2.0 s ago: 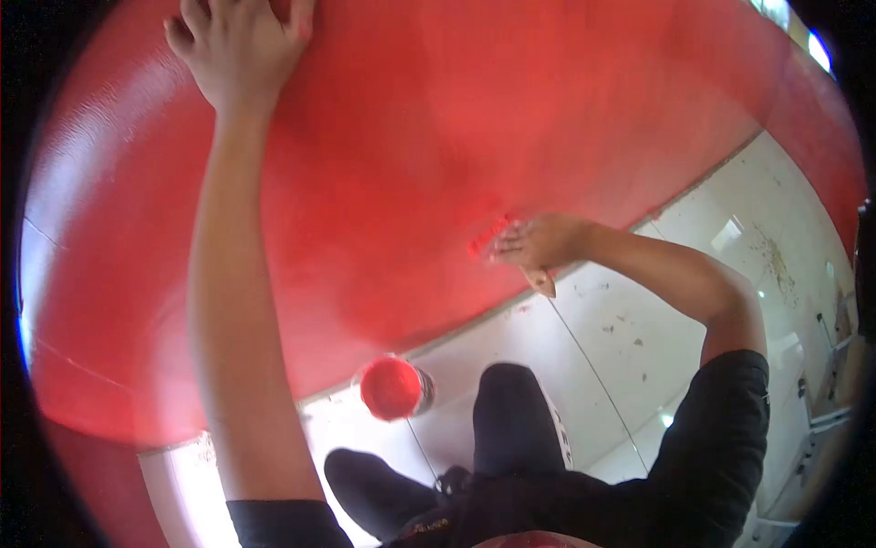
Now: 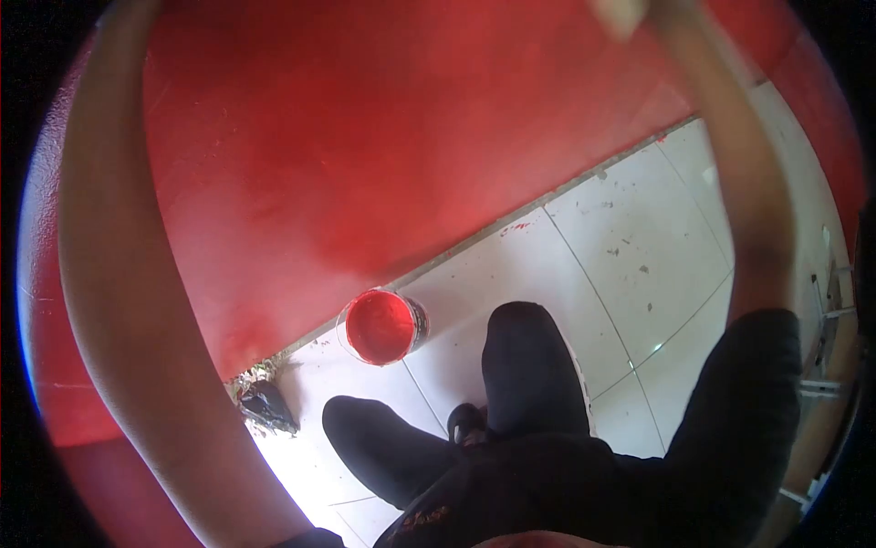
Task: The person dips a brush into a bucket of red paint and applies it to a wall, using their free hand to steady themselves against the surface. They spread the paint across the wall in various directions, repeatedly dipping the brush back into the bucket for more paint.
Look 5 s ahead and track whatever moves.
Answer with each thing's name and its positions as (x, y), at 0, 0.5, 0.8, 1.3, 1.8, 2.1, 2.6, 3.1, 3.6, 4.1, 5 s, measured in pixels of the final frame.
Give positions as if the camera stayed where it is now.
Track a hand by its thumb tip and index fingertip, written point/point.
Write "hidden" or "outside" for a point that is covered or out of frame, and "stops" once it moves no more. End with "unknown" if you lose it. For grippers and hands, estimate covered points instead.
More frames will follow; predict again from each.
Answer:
wide paintbrush with wooden handle: (616, 11) (542, 136) (519, 174) (487, 224) (542, 10) hidden hidden hidden hidden outside (564, 93)
right hand: outside (546, 160)/(540, 156) unknown

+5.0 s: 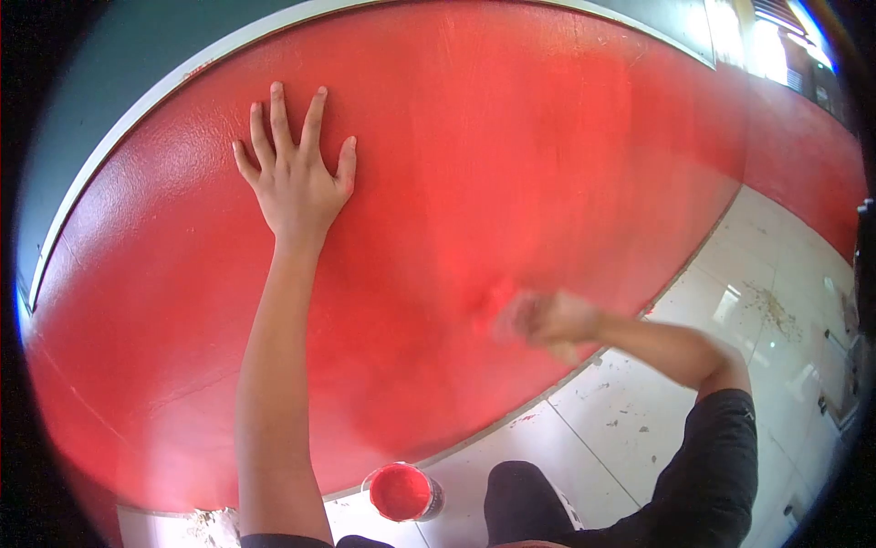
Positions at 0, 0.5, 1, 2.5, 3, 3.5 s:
wide paintbrush with wooden handle: (527, 318) (511, 83) (486, 152) (461, 47) (458, 234) (475, 221)
right hand: (537, 310)/(512, 300) (512, 109)/(507, 97) (493, 177)/(480, 179) (448, 24)/(473, 36) (441, 208)/(460, 212) (447, 214)/(438, 209)

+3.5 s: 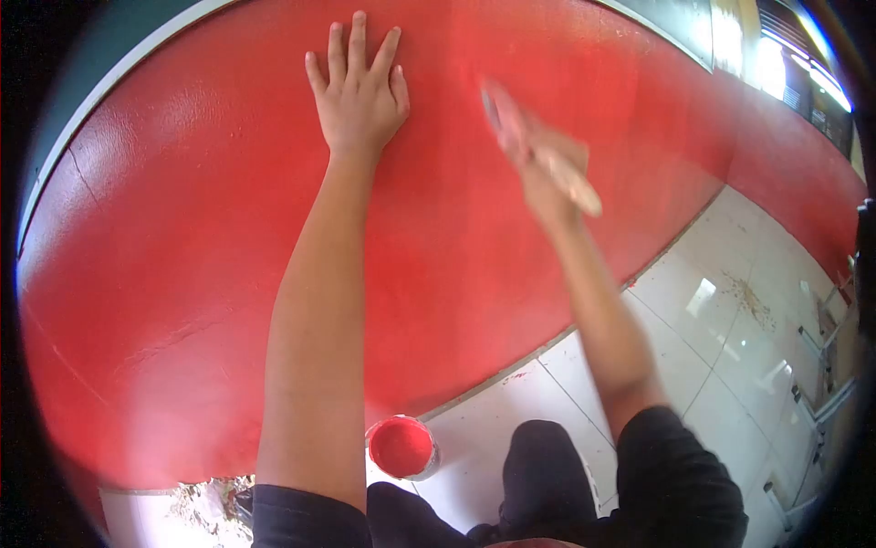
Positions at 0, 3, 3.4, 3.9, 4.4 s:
wide paintbrush with wooden handle: (534, 147) (428, 421) (432, 418) (500, 342) (499, 35)
left hand: (394, 65)/(393, 27) (415, 81)/(414, 43) (405, 80)/(397, 47) (378, 72)/(356, 29) (369, 76)/(357, 33)
right hand: (510, 139)/(505, 134) (426, 420)/(428, 411) (429, 415)/(435, 408) (506, 340)/(507, 335) (496, 47)/(499, 42)

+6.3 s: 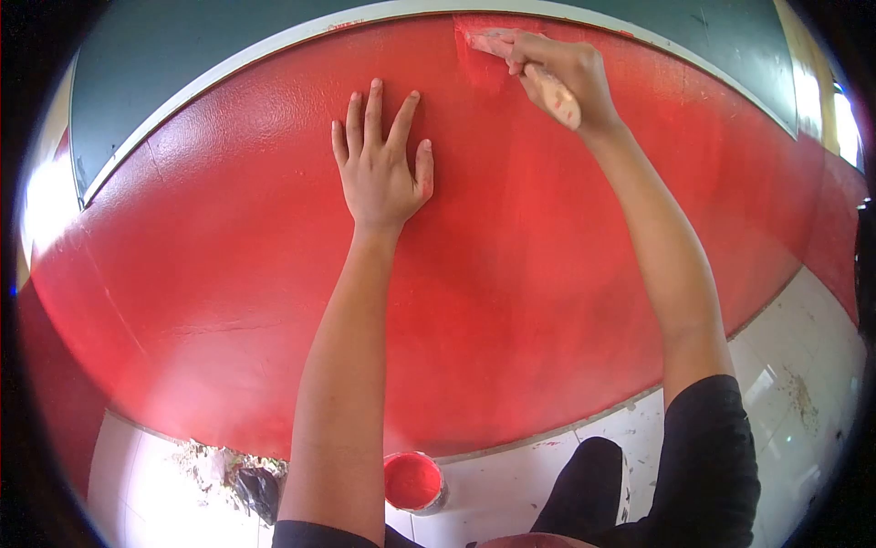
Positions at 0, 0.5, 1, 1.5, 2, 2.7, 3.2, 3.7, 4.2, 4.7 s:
wide paintbrush with wooden handle: (520, 63) (530, 74) (505, 100) (561, 71) (544, 269) (524, 342) (519, 302) (551, 170) (524, 388) (609, 74)
right hand: (527, 73)/(522, 68) (532, 78)/(534, 81) (508, 119)/(469, 98) (563, 84)/(535, 67) (547, 267)/(522, 268) (526, 342)/(514, 342) (516, 312)/(512, 312) (528, 193)/(529, 194) (522, 393)/(515, 394) (590, 84)/(597, 94)

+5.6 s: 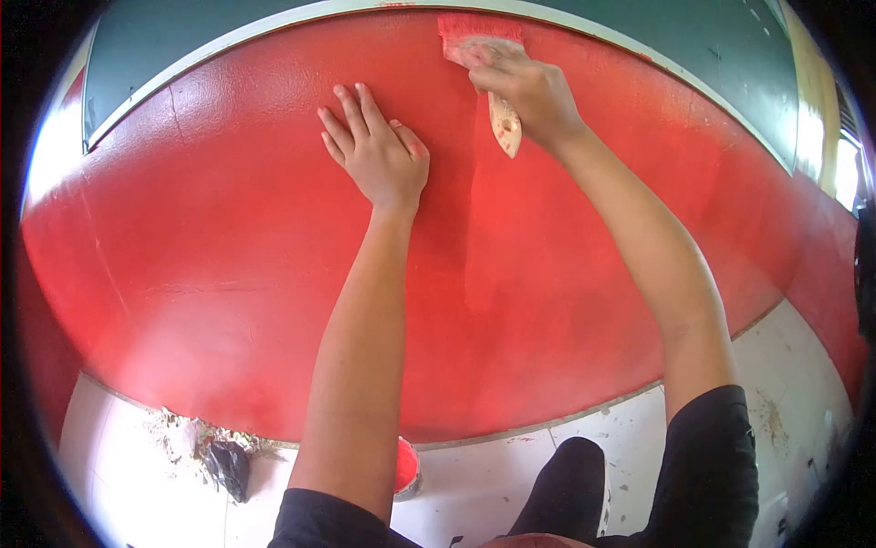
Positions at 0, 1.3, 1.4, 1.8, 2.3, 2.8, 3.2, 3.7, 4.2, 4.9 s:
wide paintbrush with wooden handle: (491, 75) (520, 299) (552, 280) (494, 396) (492, 312) (480, 133) (487, 61) (475, 191) (489, 117) (587, 134)
left hand: (391, 122)/(362, 84) (337, 141)/(327, 105) (340, 140)/(327, 104) (345, 140)/(326, 101) (342, 136)/(333, 91) unknown
right hand: (489, 88)/(485, 84) (505, 322)/(491, 301) (535, 280)/(526, 270) (491, 406)/(489, 404) (505, 20)/(528, 28) (478, 146)/(476, 146) (485, 69)/(477, 60) (486, 186)/(485, 187) (472, 137)/(467, 126) (509, 106)/(524, 118)

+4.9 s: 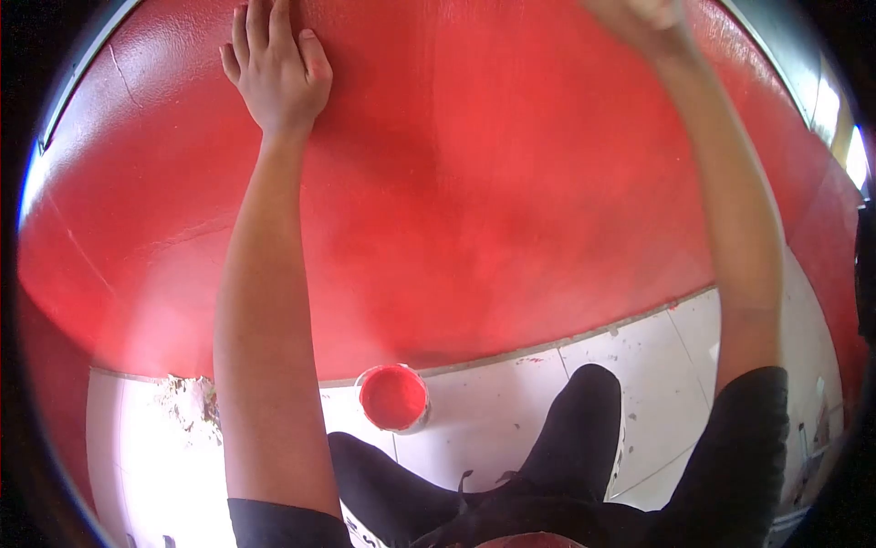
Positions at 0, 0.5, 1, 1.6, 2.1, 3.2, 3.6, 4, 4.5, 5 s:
wide paintbrush with wooden handle: (646, 8) (523, 177) (516, 207) (509, 215) (503, 221) (501, 236) (526, 255) (550, 273) (489, 365) (549, 314)
right hand: outside (517, 172)/(516, 183) (515, 224)/(516, 217) outside (489, 245)/(496, 244) (487, 260)/(500, 252) unknown

